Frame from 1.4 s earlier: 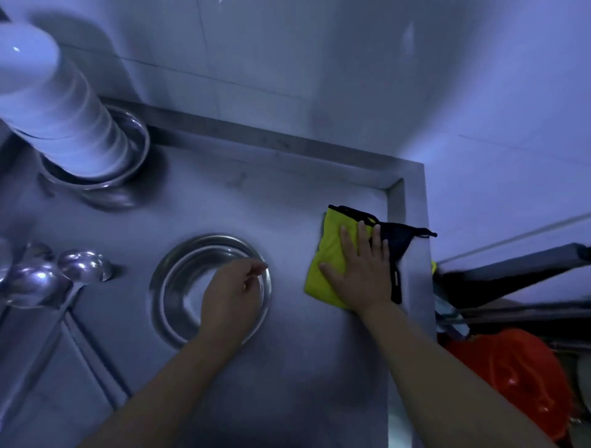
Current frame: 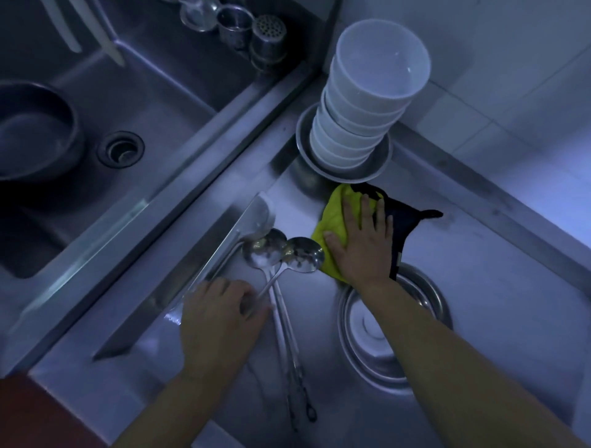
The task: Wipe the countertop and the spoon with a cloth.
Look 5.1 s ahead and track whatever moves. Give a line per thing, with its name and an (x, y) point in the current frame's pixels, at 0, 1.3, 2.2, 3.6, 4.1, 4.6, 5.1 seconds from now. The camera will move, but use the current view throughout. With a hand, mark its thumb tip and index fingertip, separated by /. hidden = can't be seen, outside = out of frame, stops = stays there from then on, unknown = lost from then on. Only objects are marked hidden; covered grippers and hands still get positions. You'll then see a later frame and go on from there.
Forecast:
yellow and black cloth: (360, 229) (358, 228) (273, 215) outside outside outside outside
bunch of steel serving spoons and tongs: (268, 282) (233, 267) (60, 193) (250, 304) (258, 293) (255, 304) (239, 320)
long steel ladle: (275, 277) (244, 273) (80, 204) (259, 316) (263, 306) (276, 319) (259, 328)
left hand: (270, 306)/(250, 302) (209, 291)/(204, 283) (52, 229)/(28, 225) (224, 342)/(212, 332) (224, 331)/(218, 319) (242, 387)/(259, 336) outside
right hand: (328, 230)/(349, 197) (327, 233)/(346, 200) (229, 217)/(263, 186) outside outside outside outside

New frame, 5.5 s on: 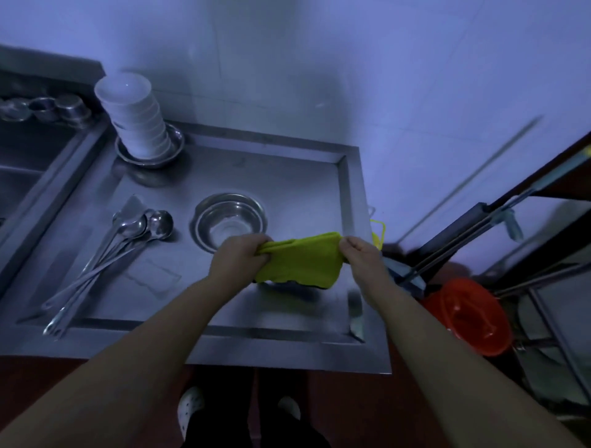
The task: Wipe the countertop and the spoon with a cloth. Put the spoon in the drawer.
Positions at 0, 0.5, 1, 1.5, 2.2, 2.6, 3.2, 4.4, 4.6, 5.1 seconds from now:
yellow and black cloth: (301, 261) (324, 317) (319, 319) (319, 319) (319, 319) (319, 319) hidden hidden hidden hidden
bunch of steel serving spoons and tongs: (109, 249) (109, 249) (109, 249) (110, 243) (128, 242) (128, 237) (15, 214) hidden hidden hidden
long steel ladle: (127, 249) (127, 249) (127, 249) (127, 245) (144, 248) (142, 242) (38, 210) hidden hidden hidden
left hand: (266, 254)/(272, 249) (306, 344)/(313, 329) (250, 289)/(253, 279) (54, 281)/(54, 276) (96, 267)/(76, 258) (85, 258)/(75, 256) outside unknown
right hand: (339, 244)/(333, 253) (373, 338)/(379, 351) (315, 283)/(300, 283) (133, 270)/(117, 274) (119, 262)/(112, 265) (141, 258)/(126, 257) (120, 250)/(103, 250) unknown

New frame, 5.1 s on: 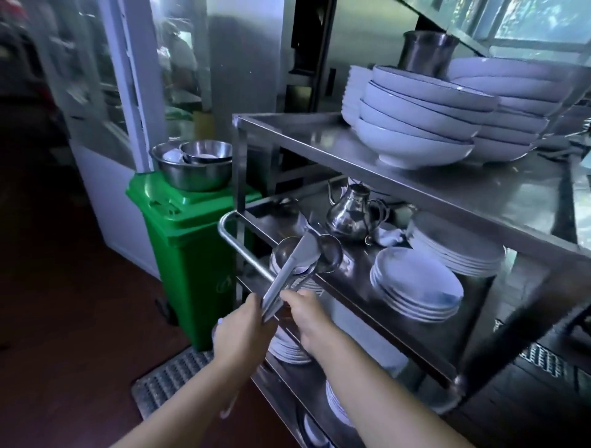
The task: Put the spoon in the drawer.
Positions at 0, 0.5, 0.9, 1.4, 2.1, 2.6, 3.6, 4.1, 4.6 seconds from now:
bunch of steel serving spoons and tongs: (286, 275) (289, 224) (258, 198) (243, 188) (249, 189) (279, 186) (291, 217) stops
long steel ladle: (303, 277) (303, 242) (313, 224) (296, 224) (295, 231) hidden hidden hidden hidden
left hand: (271, 314)/(258, 311) (282, 238)/(276, 250) (247, 209)/(241, 219) (225, 200)/(219, 205) (234, 203)/(227, 208) (269, 206)/(264, 209) (242, 194)/(247, 189) (237, 196)/(242, 187) (242, 199)/(248, 195)
right hand: (280, 299)/(275, 300) (298, 232)/(296, 237) (309, 221)/(306, 219) (297, 219)/(296, 220) (291, 224)/(299, 226) (272, 190)/(272, 195) (292, 216)/(298, 215) (303, 214)/(304, 212) (303, 213)/(307, 219)

